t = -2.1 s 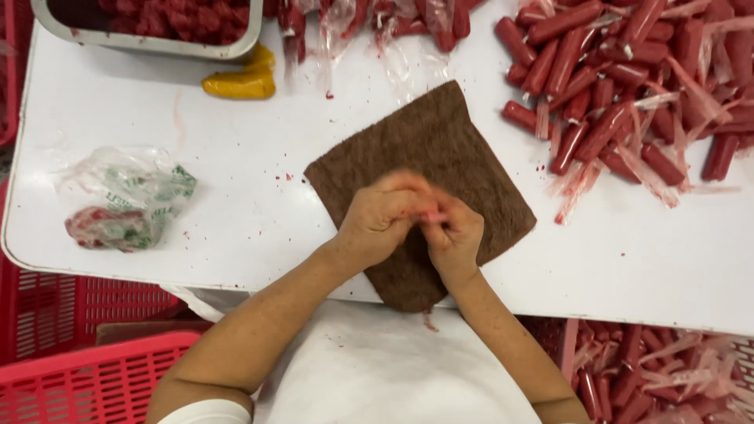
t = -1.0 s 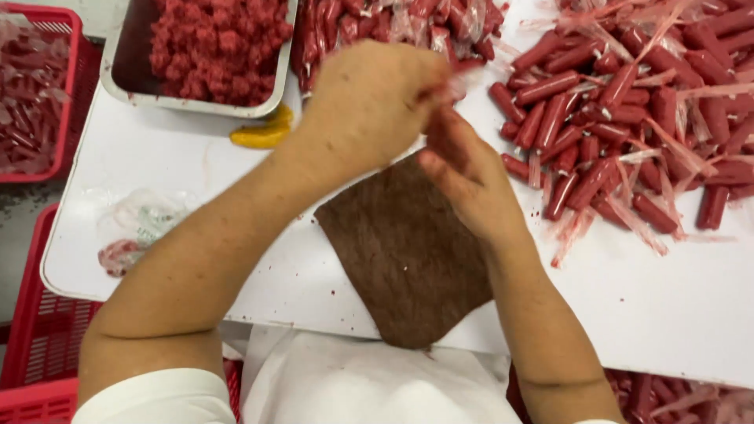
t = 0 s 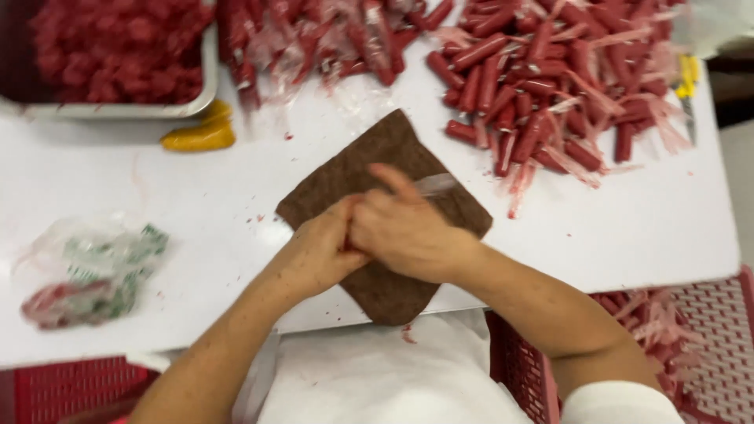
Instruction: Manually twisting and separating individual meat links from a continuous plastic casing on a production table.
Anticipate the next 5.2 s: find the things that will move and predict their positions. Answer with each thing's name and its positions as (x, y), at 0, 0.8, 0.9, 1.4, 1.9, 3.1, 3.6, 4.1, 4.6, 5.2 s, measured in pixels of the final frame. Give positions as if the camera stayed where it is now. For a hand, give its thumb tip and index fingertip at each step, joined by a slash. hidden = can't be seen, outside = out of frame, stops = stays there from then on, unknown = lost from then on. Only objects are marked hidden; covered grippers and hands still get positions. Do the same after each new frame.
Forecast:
red sausage in clear casing: (351, 236) (258, 283) (245, 259) (318, 201) (382, 240) (385, 255) (388, 228) (407, 153) (427, 77) (427, 77)
red sausage in clear casing: hidden hidden hidden hidden hidden hidden hidden hidden (365, 22) (375, 224)
left hand: (374, 249)/(364, 220) (219, 283)/(239, 279) (205, 251)/(220, 242) (294, 187)/(304, 190) (366, 293)/(370, 303) (407, 267)/(383, 250) (402, 221)/(409, 215) (393, 10)/outside (383, 41)/(377, 33) (391, 246)/(381, 205)
right hand: (373, 217)/(366, 227) outside outside (340, 186)/(337, 201) (391, 282)/(378, 288) (394, 260)/(388, 253) (390, 228)/(399, 211) (505, 61)/(516, 32) (398, 205)/(387, 168) (451, 158)/(419, 171)

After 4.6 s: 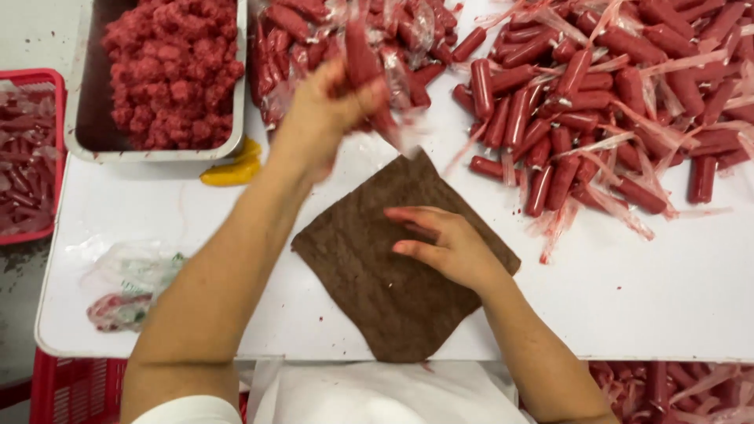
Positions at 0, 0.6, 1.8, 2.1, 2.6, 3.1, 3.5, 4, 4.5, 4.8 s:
red sausage in clear casing: (365, 71) (365, 266) (336, 317) (289, 289) (179, 303) (266, 178) (362, 217) (374, 296) (383, 293) (388, 296)
left hand: (383, 88)/(379, 79) (386, 287)/(382, 244) (350, 332)/(353, 327) (317, 318)/(315, 235) (176, 298)/(201, 294) (233, 175)/(229, 164) (310, 265)/(328, 218) (356, 351)/(362, 355) (404, 307)/(406, 313) (391, 283)/(388, 305)
right hand: (399, 245)/(393, 206) (431, 212)/(401, 222) (354, 269)/(355, 270) (295, 283)/(305, 268) (159, 34)/(97, 18) (293, 171)/(295, 179) (396, 224)/(379, 201) (402, 310)/(386, 319) (416, 295)/(421, 290) (405, 291)/(402, 300)

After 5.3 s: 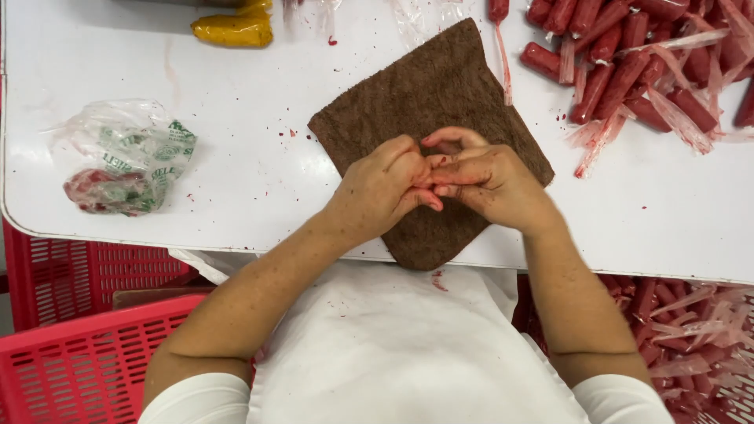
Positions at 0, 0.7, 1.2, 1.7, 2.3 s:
red sausage in clear casing: (426, 177) (436, 167) (418, 170) (424, 199) hidden
left hand: (440, 201)/(419, 180) (432, 167)/(424, 157) (419, 219)/(429, 139) (411, 160)/(418, 148) outside
right hand: (433, 193)/(422, 180) (418, 173)/(451, 157) (420, 183)/(407, 175) (424, 172)/(411, 192) (498, 147)/(494, 119)

